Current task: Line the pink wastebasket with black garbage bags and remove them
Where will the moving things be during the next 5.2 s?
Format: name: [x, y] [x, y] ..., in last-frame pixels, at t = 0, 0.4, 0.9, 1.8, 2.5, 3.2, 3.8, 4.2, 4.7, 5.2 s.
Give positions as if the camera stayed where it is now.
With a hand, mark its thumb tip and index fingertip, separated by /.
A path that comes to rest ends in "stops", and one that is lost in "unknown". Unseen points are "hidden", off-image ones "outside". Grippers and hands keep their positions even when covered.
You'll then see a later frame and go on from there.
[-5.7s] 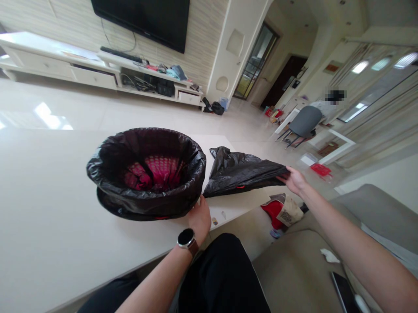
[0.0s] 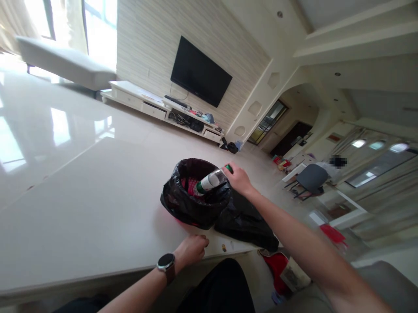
clear plastic bottle with green cap: [214, 180] [200, 189] stops
left hand: [200, 250]/[206, 251] [200, 246]/[205, 248] [198, 246]/[203, 248] [166, 276]/[166, 270] [164, 288]/[166, 256] [164, 287]/[165, 255] [164, 286]/[165, 255] [163, 285]/[165, 255] [162, 283]/[164, 255] [163, 281]/[164, 255]
right hand: [223, 168]/[224, 171] [203, 179]/[206, 180] [231, 231]/[226, 224] outside outside outside outside stops

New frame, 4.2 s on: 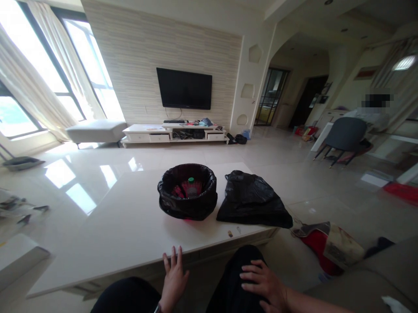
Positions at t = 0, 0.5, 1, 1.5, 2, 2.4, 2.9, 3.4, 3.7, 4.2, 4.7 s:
right hand: [260, 310]/[242, 289] [259, 311]/[241, 289] [259, 310]/[241, 289] [259, 311]/[241, 289] [259, 311]/[241, 289] [257, 309]/[238, 290] outside/[151, 302] [173, 266]/[172, 251] [201, 207]/[199, 191] [200, 211]/[198, 196] [225, 230]/[223, 217]

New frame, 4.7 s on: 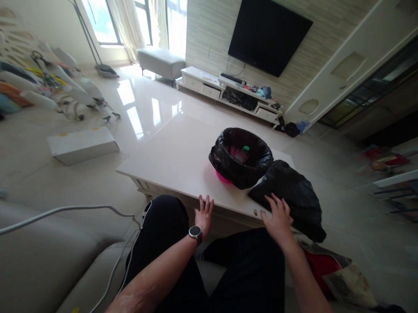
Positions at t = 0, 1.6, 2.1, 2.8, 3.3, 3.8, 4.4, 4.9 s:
pink wastebasket with black liner: [240, 158] [227, 165] [226, 166] [225, 165] [228, 166] [227, 166] [226, 174] [227, 175]
left hand: [206, 215]/[214, 200] [207, 143]/[203, 142] [200, 170]/[193, 168] [192, 149]/[192, 148] [201, 174]/[202, 177] [219, 167]/[206, 163] [210, 189]/[202, 175] [209, 188]/[202, 177]
right hand: [263, 209]/[264, 197] [265, 247]/[267, 235] stops

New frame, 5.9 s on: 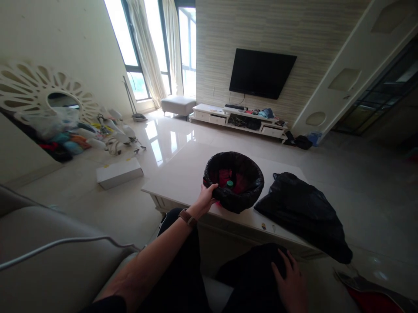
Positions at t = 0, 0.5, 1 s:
left hand: [218, 184]/[211, 180] [216, 177]/[212, 176] [193, 214]/[191, 209]

